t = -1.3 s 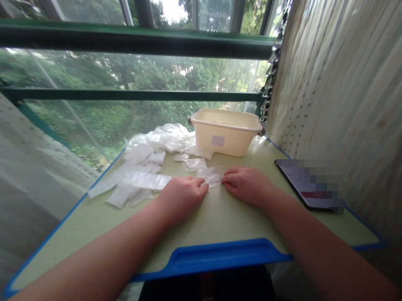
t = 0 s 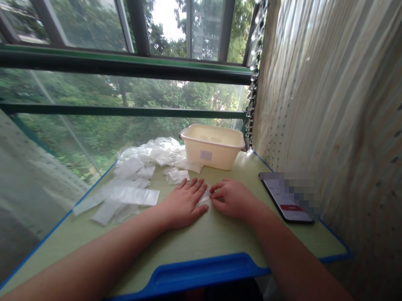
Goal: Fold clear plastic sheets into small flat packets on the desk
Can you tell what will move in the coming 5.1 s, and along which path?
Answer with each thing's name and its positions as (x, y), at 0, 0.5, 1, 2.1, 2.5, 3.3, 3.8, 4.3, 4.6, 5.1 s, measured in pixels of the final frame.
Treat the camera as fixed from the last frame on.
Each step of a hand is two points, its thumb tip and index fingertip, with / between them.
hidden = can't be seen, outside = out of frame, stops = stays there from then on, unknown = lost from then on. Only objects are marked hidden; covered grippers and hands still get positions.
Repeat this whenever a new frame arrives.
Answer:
clear plastic sheet: (205, 196) (200, 194) (196, 196) (202, 194) (202, 196) (200, 197) (193, 190) stops
left hand: (207, 206)/(209, 185) (203, 210)/(203, 183) (194, 225)/(197, 194) (191, 204)/(189, 208) (193, 207)/(196, 202) (190, 200)/(192, 184) (190, 193)/(187, 181) (189, 193)/(185, 182) (188, 191)/(184, 180) (190, 194)/(187, 182)
right hand: (214, 198)/(210, 199) (196, 204)/(199, 181) unknown

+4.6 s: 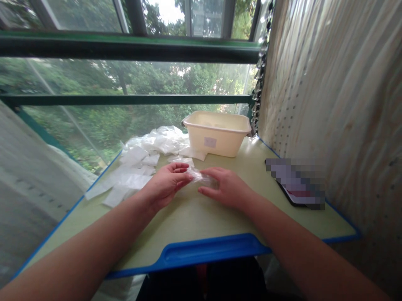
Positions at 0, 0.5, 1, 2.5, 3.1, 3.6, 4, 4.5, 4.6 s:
clear plastic sheet: (199, 176) (200, 178) (200, 180) (197, 181) (196, 186) (199, 194) stops
left hand: (193, 177)/(189, 167) (196, 179)/(192, 168) (197, 181)/(193, 169) (200, 192)/(202, 190) (198, 178)/(203, 187) (202, 210)/(206, 203) (196, 202)/(204, 200) (194, 209)/(206, 204) (195, 211)/(206, 204)
right hand: (202, 187)/(200, 173) (208, 172)/(199, 174) (201, 191)/(197, 178) (208, 181)/(201, 174) (208, 187)/(201, 178) (207, 195)/(198, 178) (206, 194)/(201, 189) stops

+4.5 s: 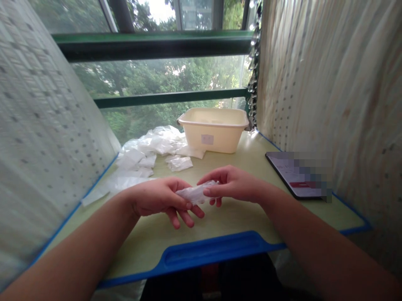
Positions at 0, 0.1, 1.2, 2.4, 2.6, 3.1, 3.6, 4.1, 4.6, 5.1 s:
clear plastic sheet: (197, 192) (197, 193) (204, 195) (198, 188) (202, 200) (205, 210) (204, 178) (204, 199) (200, 198) (204, 204)
left hand: (192, 209)/(204, 204) (193, 212)/(205, 203) (200, 201)/(200, 204) (193, 189)/(193, 194) (200, 196)/(198, 202) (203, 208)/(202, 215) (195, 182)/(196, 189) (195, 202)/(198, 210) (202, 199)/(203, 204) (203, 208)/(209, 210)
right hand: (206, 195)/(198, 191) (206, 193)/(198, 192) (209, 188)/(203, 182) (208, 194)/(199, 183) (211, 198)/(202, 198) (209, 207)/(200, 205) (207, 197)/(197, 173) (204, 209)/(201, 200) (203, 203)/(207, 204) (203, 207)/(208, 195)

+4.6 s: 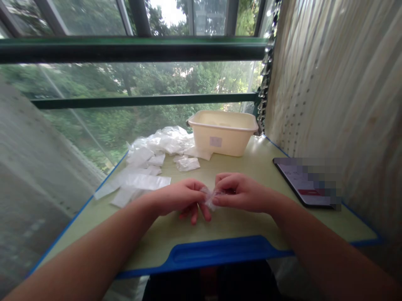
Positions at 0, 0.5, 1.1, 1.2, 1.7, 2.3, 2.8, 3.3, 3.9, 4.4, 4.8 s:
clear plastic sheet: (210, 199) (214, 205) (210, 206) (210, 198) (210, 188) (212, 182) (211, 179) (214, 184) (214, 182) (213, 176) (211, 176)
left hand: (212, 200)/(212, 205) (213, 209)/(218, 211) (219, 215)/(224, 220) (217, 205)/(223, 209) (217, 196)/(221, 194) (208, 179)/(208, 178) (213, 179)/(210, 186) (212, 182)/(212, 177) (214, 183)/(213, 187) (213, 177)/(214, 180) (211, 175)/(210, 183)
right hand: (214, 204)/(216, 206) (213, 208)/(218, 196) (214, 210)/(211, 208) (217, 204)/(208, 193) (216, 186)/(215, 189) (218, 180)/(217, 183) (215, 182)/(213, 184) (216, 189)/(219, 192) (218, 177)/(214, 180) (215, 186)/(213, 185) (218, 183)/(213, 179)

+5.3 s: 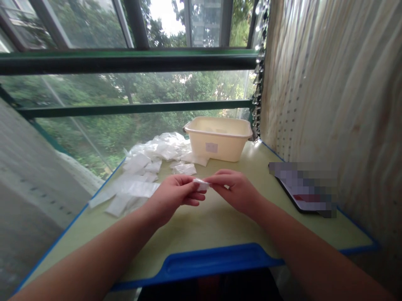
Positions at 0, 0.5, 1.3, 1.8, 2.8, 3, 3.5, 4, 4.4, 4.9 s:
clear plastic sheet: (201, 185) (201, 186) (205, 185) (207, 192) (206, 184) (206, 182) (208, 186) (209, 188) stops
left hand: (203, 182)/(206, 186) (204, 186)/(205, 186) (201, 185)/(205, 187) (208, 190)/(215, 189) (208, 186)/(211, 187) (209, 184)/(208, 188) (208, 190)/(208, 191) (209, 191)/(210, 186) (209, 194)/(208, 188) (212, 194)/(210, 190)
right hand: (212, 184)/(203, 182) (212, 189)/(200, 185) (212, 185)/(205, 182) (207, 191)/(204, 181) (207, 190)/(210, 191) (209, 185)/(210, 186) (211, 189)/(208, 195) (212, 186)/(213, 198) (210, 194)/(216, 201) (212, 190)/(218, 198)

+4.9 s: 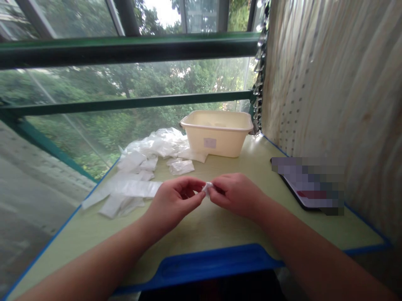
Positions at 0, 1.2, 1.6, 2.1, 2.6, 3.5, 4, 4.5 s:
clear plastic sheet: (207, 188) (201, 184) (200, 185) (199, 184) (202, 188) (203, 197) (201, 194) (201, 208)
left hand: (209, 193)/(207, 188) (203, 185)/(205, 181) (201, 182)/(202, 180) (203, 185)/(200, 179) (202, 190)/(201, 186) (207, 203)/(204, 217) (208, 199)/(202, 213) (204, 217)/(198, 229)
right hand: (209, 189)/(216, 196) (206, 183)/(204, 183) (206, 189)/(199, 190) (200, 187)/(199, 185) (199, 192)/(206, 203) (203, 204)/(208, 215) (202, 200)/(209, 211) (202, 218)/(206, 225)

